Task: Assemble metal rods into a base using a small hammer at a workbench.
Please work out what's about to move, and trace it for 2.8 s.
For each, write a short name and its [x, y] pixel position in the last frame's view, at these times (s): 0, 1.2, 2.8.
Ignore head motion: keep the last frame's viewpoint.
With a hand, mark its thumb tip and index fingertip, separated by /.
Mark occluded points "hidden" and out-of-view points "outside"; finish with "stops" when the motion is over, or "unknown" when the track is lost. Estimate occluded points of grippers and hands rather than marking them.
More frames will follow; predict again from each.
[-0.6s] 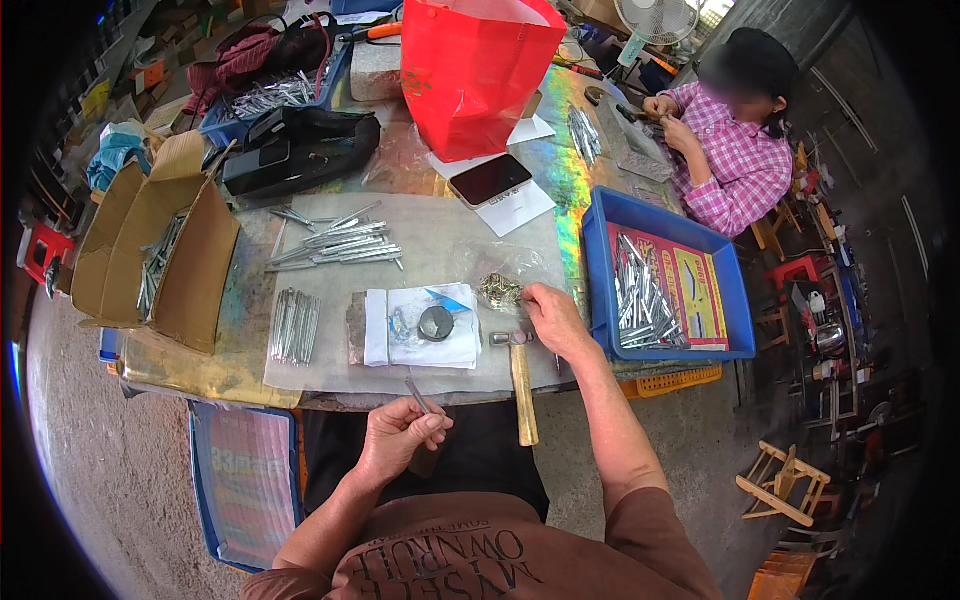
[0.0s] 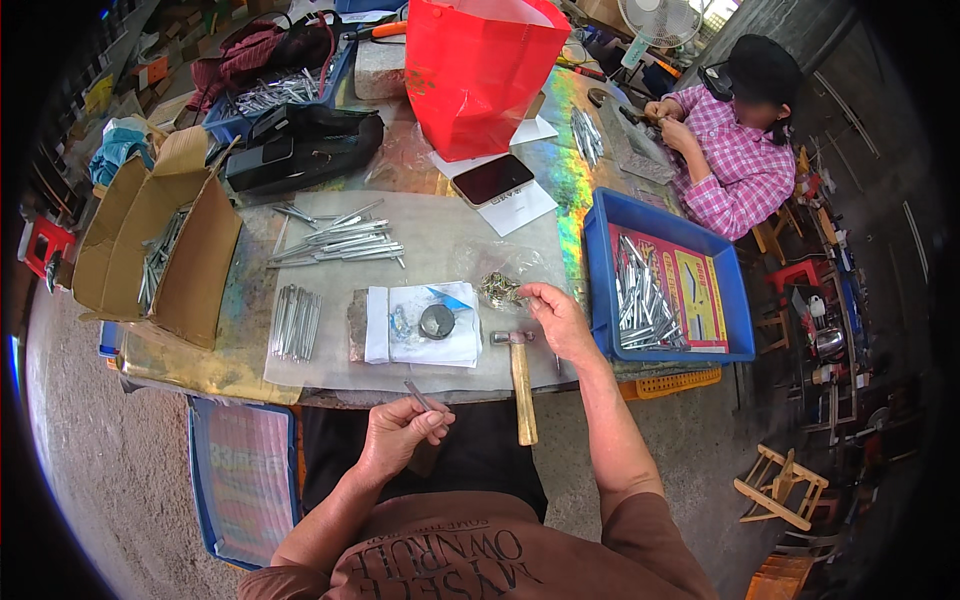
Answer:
slim metal rod: [423, 402] [441, 390] [416, 402]
small metal fitting: [519, 297] [458, 396] [448, 416]
left hand: [437, 415]/[442, 412] [454, 408]/[460, 410] [419, 404]/[422, 403]
right hand: [532, 303]/[523, 294] [468, 399]/[464, 395] [455, 418]/[456, 429]

